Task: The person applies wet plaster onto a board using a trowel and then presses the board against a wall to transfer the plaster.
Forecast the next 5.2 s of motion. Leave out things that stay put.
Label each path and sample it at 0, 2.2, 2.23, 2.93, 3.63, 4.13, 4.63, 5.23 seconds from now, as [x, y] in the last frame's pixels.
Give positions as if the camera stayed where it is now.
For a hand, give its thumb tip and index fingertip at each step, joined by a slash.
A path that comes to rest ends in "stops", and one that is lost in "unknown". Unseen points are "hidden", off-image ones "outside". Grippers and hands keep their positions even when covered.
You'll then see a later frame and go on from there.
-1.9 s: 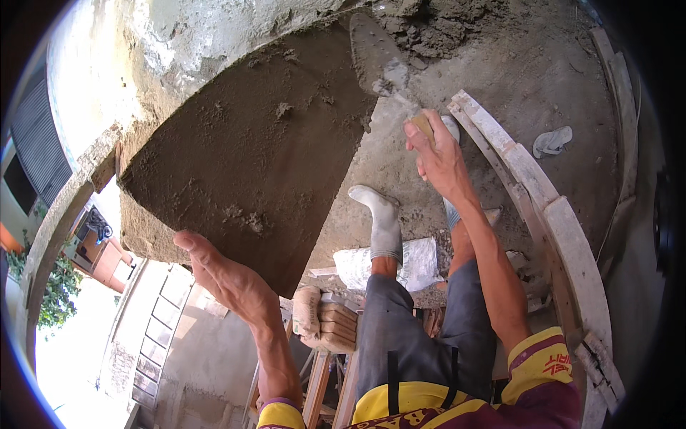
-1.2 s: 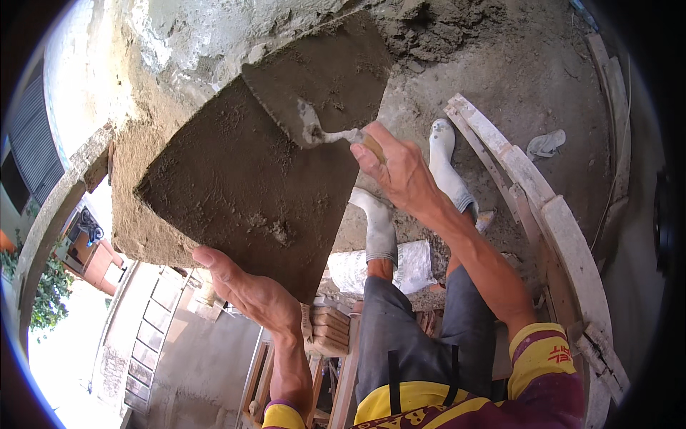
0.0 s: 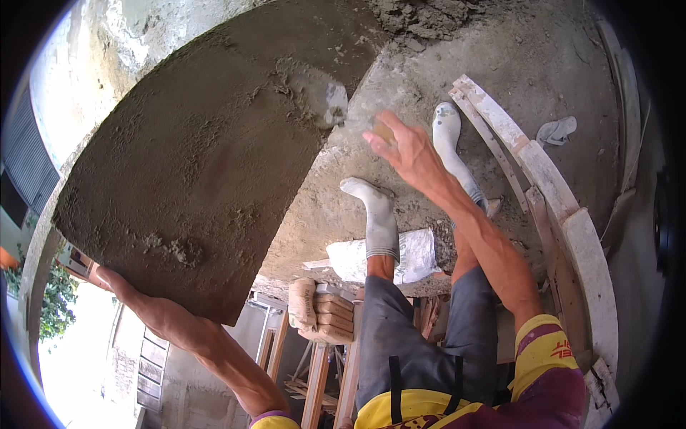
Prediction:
steel trowel with wooden handle: [327, 102] [408, 34] [423, 29] [432, 189] [461, 174] [457, 195] [454, 197] [491, 14]
wide dark mortar-coated board: [204, 161] [201, 218] [198, 221] [234, 304] hidden hidden [276, 269] [267, 232]
left hand: [106, 276]/[109, 254] [127, 284]/[142, 238] [131, 286]/[145, 241] [213, 411]/[201, 396] unknown
right hand: [382, 122]/[390, 111] [417, 93]/[425, 66] [420, 96]/[430, 69] [427, 204]/[431, 204] [445, 181]/[448, 182] [443, 201]/[444, 202] [452, 210]/[454, 212] [474, 42]/[488, 41]

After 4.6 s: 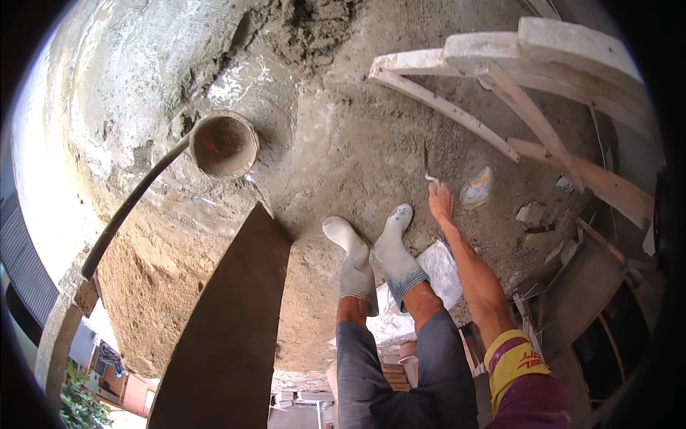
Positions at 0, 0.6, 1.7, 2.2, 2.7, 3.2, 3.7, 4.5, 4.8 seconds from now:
steel trowel with wooden handle: [428, 169] outside outside outside outside outside [532, 320] hidden hidden
wide dark mortar-coated board: [233, 322] [192, 263] [222, 249] [204, 138] [190, 150] [143, 243] outside hidden hidden
left hand: outside [146, 416]/[150, 415] outside/[157, 428] [62, 220]/[74, 273] [57, 257]/[75, 304] [83, 369]/[110, 380] outside unknown
right hand: [433, 183]/[438, 186] [332, 4]/outside outside outside outside outside [506, 339]/[517, 324] outside/[507, 421] outside

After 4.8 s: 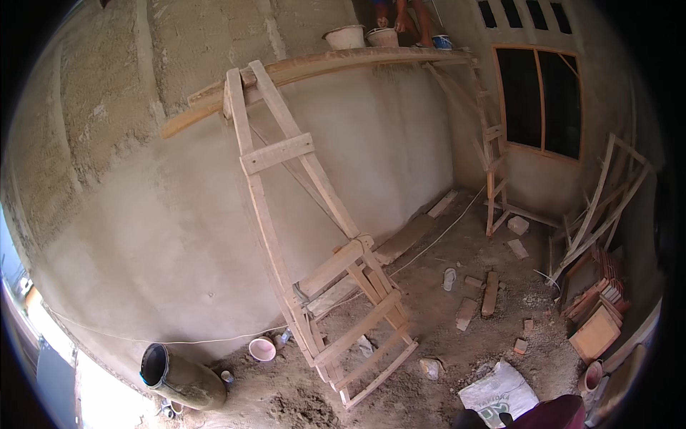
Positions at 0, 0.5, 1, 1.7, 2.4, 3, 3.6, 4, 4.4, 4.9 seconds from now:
steel trowel with wooden handle: hidden [543, 392] [492, 278] [474, 219] [428, 187] [432, 189] [439, 196] [436, 195] [432, 202] [410, 217]
wide dark mortar-coated board: [331, 407] [452, 328] [434, 223] [403, 186] [400, 173] [409, 167] [427, 173] [424, 189] [411, 197] [392, 208]
left hand: outside [427, 349]/[420, 360] [418, 250]/[420, 262] [387, 191]/[390, 202] [388, 177]/[390, 186] [400, 175]/[402, 181] [421, 178]/[422, 183] [418, 196]/[417, 199] [405, 219]/[404, 222] [367, 257]/[369, 262]
right hand: [442, 387]/[447, 383] [533, 407]/[538, 407] [492, 291]/[495, 293] [469, 226]/[472, 227] [426, 188]/[429, 191] [431, 189]/[433, 190] [436, 191]/[438, 192] [433, 189]/[435, 190] [427, 198]/[429, 199] [410, 217]/[412, 218]

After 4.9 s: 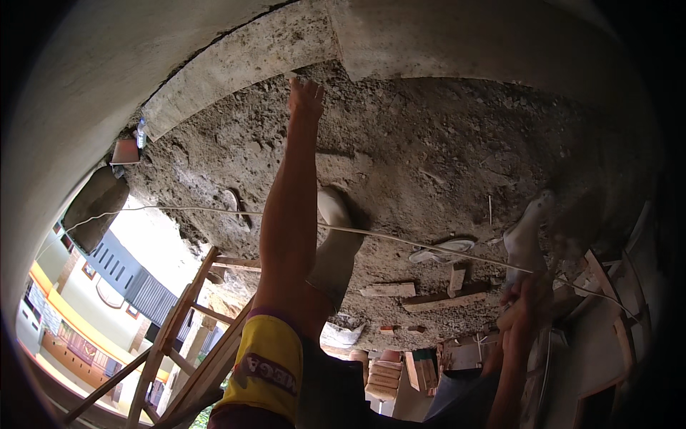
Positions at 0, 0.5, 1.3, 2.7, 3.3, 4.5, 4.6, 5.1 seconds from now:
steel trowel with wooden handle: [539, 257] [461, 251] [523, 138] [613, 150] [626, 132] [587, 142] [580, 141] [358, 97]
wide dark mortar-coated board: [611, 91] [611, 91] [611, 91] [611, 91] hidden [554, 55] stops
narrow mottled wooden plank: [236, 62] [209, 79] [252, 111] [269, 118] [269, 118] [269, 118] [269, 118] [241, 131]
wide pale dusty board: [461, 43] [461, 43] [479, 100] [382, 32] [340, 39] stops
left hand: [287, 78]/[298, 80] [277, 62]/[291, 64] [263, 137]/[272, 140] [405, 57]/[401, 60] [616, 89]/[600, 81] [319, 143]/[319, 156] [312, 143]/[316, 156] [267, 135]/[274, 155]
right hand: [527, 284]/[525, 281] [444, 238]/[444, 239] [500, 121]/[508, 119] [593, 140]/[597, 135] [607, 116]/[602, 114] [568, 125]/[564, 124] [554, 130]/[550, 130] [337, 138]/[360, 132]

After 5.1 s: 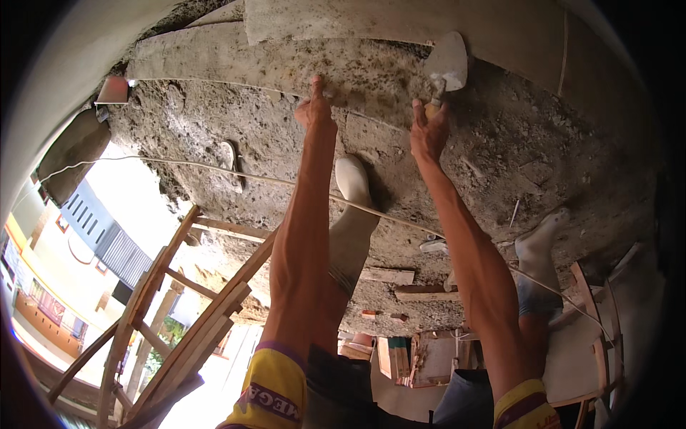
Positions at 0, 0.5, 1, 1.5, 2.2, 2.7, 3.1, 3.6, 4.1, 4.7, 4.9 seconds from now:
steel trowel with wooden handle: [446, 66] [407, 124] outside outside outside outside outside outside outside outside outside
narrow mottled wooden plank: [279, 66] [230, 108] [235, 347] outside outside outside outside outside outside outside outside
left hand: [318, 77]/[318, 103] [232, 128]/[247, 120] [186, 375]/[204, 333] outside outside outside outside outside outside outside [527, 428]/[526, 426]
right hand: [412, 102]/[432, 103] [365, 195]/[384, 193] outside outside outside outside outside outside outside outside outside

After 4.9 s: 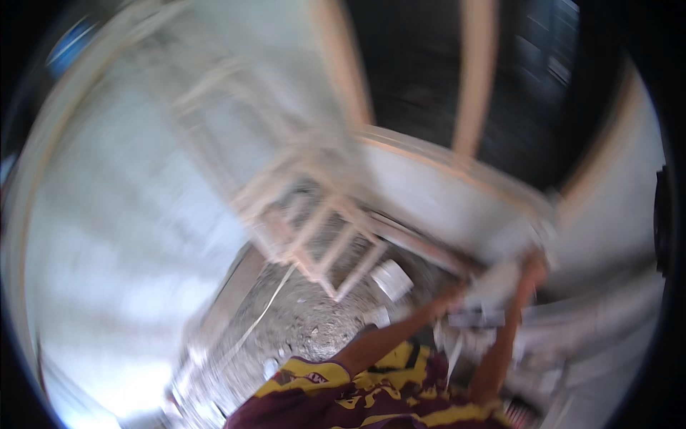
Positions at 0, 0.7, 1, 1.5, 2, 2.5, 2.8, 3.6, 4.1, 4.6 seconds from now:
steel trowel with wooden handle: [541, 233] [414, 268] [365, 277] [264, 350] [258, 364] [186, 410] outside outside hidden hidden
narrow mottled wooden plank: [495, 284] [462, 270] [449, 264] hidden hidden hidden hidden hidden hidden hidden
left hand: [457, 294]/[460, 296] [294, 367]/[295, 367] [314, 398]/[314, 395] outside outside outside outside outside unknown
right hand: [521, 257]/[532, 254] [473, 198]/[477, 196] [350, 309]/[358, 300] [272, 357]/[281, 349] [256, 364]/[258, 355] [187, 407]/[186, 404] outside outside unknown

